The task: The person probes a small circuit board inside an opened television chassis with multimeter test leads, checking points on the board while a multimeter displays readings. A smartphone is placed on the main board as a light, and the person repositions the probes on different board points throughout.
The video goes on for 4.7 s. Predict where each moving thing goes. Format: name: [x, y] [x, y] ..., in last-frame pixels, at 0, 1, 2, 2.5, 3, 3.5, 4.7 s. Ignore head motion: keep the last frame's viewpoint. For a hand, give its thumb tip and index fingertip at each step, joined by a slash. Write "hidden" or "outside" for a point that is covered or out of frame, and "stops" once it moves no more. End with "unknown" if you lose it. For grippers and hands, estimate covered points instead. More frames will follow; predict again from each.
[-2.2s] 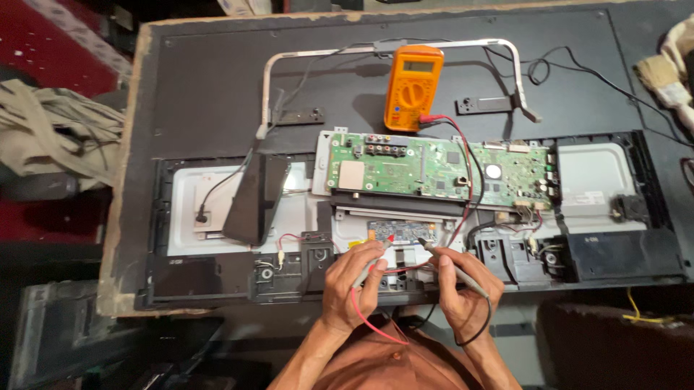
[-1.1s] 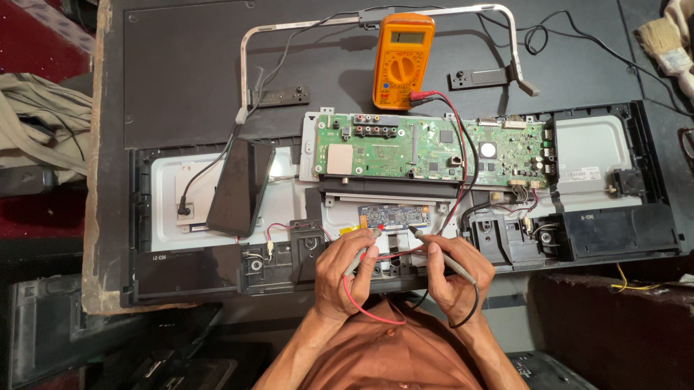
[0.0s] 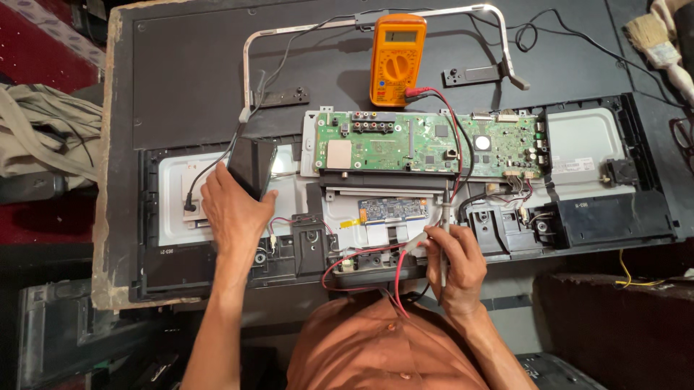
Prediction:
black smartphone: [248, 179] [322, 189] [342, 167] [347, 165] [339, 168] [367, 156] [420, 177]
gray test probe with red lead: [421, 238] [432, 233] [430, 235] [432, 234] [432, 233] [432, 233] [443, 262]
gray test probe with black lead: [444, 249] [451, 249] [449, 251] [450, 248] [450, 246] [450, 246] [456, 260]
left hand: [273, 193]/[219, 161] [320, 218]/[312, 162] [326, 197]/[342, 148] [313, 182]/[368, 147] [301, 191]/[368, 159] [333, 176]/[397, 158] [392, 186]/[439, 153]
right hand: [430, 238]/[432, 227] [436, 237]/[438, 227] [434, 241]/[434, 229] [435, 240]/[437, 228] [435, 239]/[437, 227] [437, 239]/[438, 226] [438, 255]/[444, 246]

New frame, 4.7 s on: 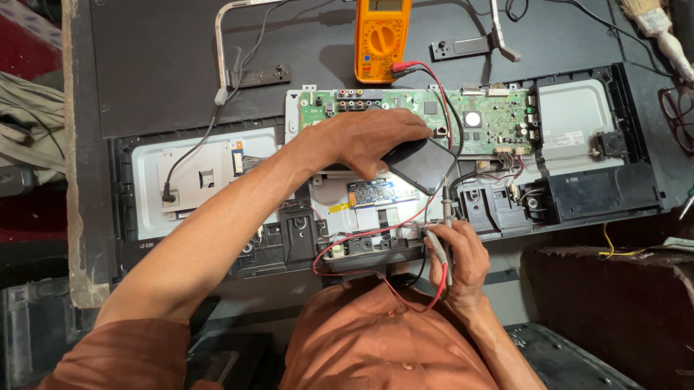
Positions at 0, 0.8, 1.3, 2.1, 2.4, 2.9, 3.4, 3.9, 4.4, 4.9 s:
black smartphone: [410, 157] [408, 151] [403, 164] [383, 182] [359, 146] [354, 146] [353, 150] [385, 148] [389, 147] [401, 146]
gray test probe with red lead: [435, 243] [426, 256] [378, 255] [426, 251] [432, 248] [431, 242] [430, 236] stops
gray test probe with black lead: [448, 241] [443, 242] [398, 251] [438, 252] [441, 246] [443, 244] [441, 237] stops
left hand: [381, 168]/[428, 132] [378, 178]/[418, 130] [372, 261]/[388, 226] [352, 202]/[389, 154] [322, 157]/[379, 122] [320, 155]/[388, 138] [333, 165]/[361, 134] [365, 173]/[390, 124] [363, 166]/[394, 117] [373, 166]/[404, 117]
right hand: [430, 236]/[436, 227] [423, 240]/[428, 227] [388, 254]/[387, 238] [419, 243]/[429, 237] [424, 241]/[432, 234] [425, 239]/[433, 233] [424, 234]/[431, 226] stops

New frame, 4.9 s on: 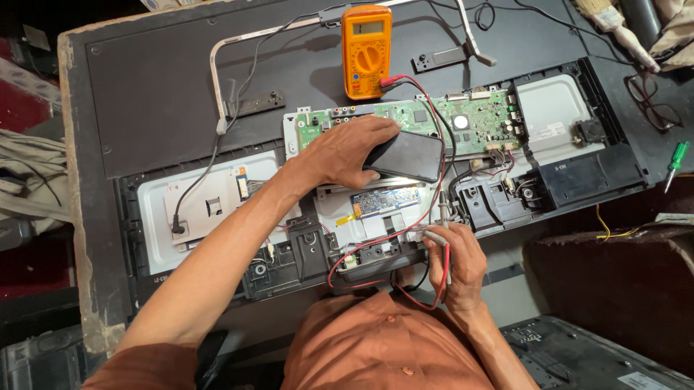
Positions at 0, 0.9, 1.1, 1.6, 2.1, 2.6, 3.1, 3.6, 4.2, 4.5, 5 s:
black smartphone: [397, 155] [412, 154] [411, 153] [408, 149] [407, 160] [406, 166] [406, 166] [414, 171] [415, 159] [415, 155] [412, 151]
gray test probe with red lead: [433, 236] [435, 239] [436, 239] [427, 248] [442, 249] [443, 250] [443, 251] [443, 249] [440, 248] [439, 248] [382, 266]
gray test probe with black lead: [446, 237] [447, 240] [448, 239] [441, 243] [456, 246] [456, 244] [457, 245] [455, 244] [452, 244] [452, 244] [403, 255]
left hand: [371, 177]/[395, 128] [382, 173]/[419, 126] [379, 176]/[417, 125] [379, 201]/[391, 156] [366, 167]/[408, 136] [364, 169]/[412, 137] [367, 172]/[420, 139] [380, 178]/[424, 149] [375, 159]/[421, 137] [377, 158]/[433, 127] [388, 261]/[391, 239]
right hand: [429, 237]/[434, 228] [431, 239]/[435, 229] [431, 239]/[436, 230] [422, 244]/[428, 228] [437, 242]/[444, 231] [438, 243]/[443, 230] [438, 244]/[444, 231] [436, 242]/[443, 231] [433, 242]/[439, 232] [433, 242]/[440, 231] [393, 257]/[390, 240]

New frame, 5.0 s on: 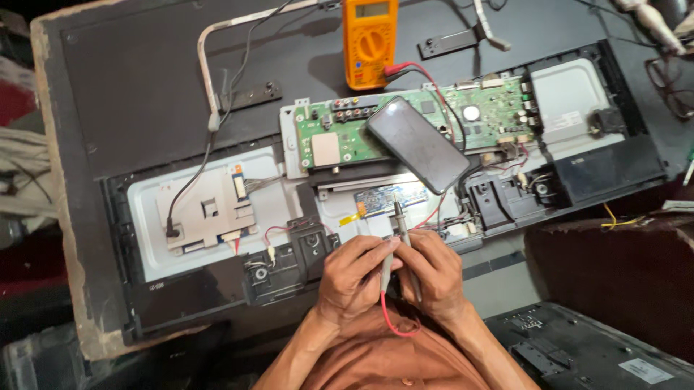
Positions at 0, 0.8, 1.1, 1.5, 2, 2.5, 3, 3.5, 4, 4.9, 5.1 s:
gray test probe with red lead: [387, 266] [355, 241] [357, 235] [358, 232] stops
left hand: [393, 260]/[397, 239] [371, 229]/[367, 214] [372, 226]/[369, 210] [372, 224]/[370, 209] stops
right hand: [399, 256]/[395, 240] [401, 230]/[396, 217] [397, 232]/[394, 219] [396, 234]/[391, 219] stops

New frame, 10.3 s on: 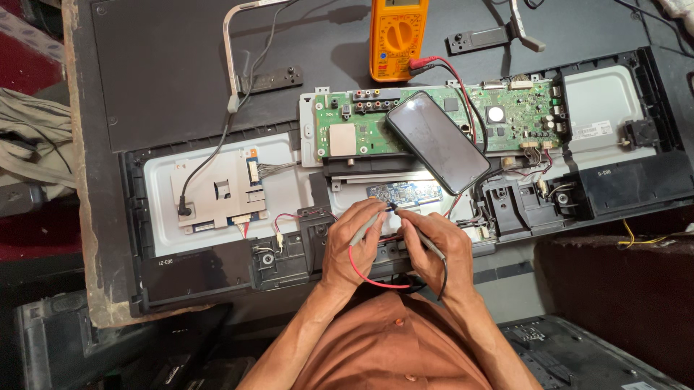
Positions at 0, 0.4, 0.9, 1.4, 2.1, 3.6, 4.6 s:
gray test probe with red lead: [367, 225] [365, 225] [384, 216] [389, 211] stops
gray test probe with black lead: [424, 237] [423, 238] [443, 239] [440, 236] [437, 234] [439, 234] [443, 234]
left hand: [383, 216]/[381, 203] [382, 216]/[381, 204] [400, 213]/[397, 200] [404, 206]/[402, 194] stops
right hand: [407, 224]/[403, 210] [406, 225]/[402, 209] [430, 221]/[428, 209] [426, 219]/[426, 206] stops

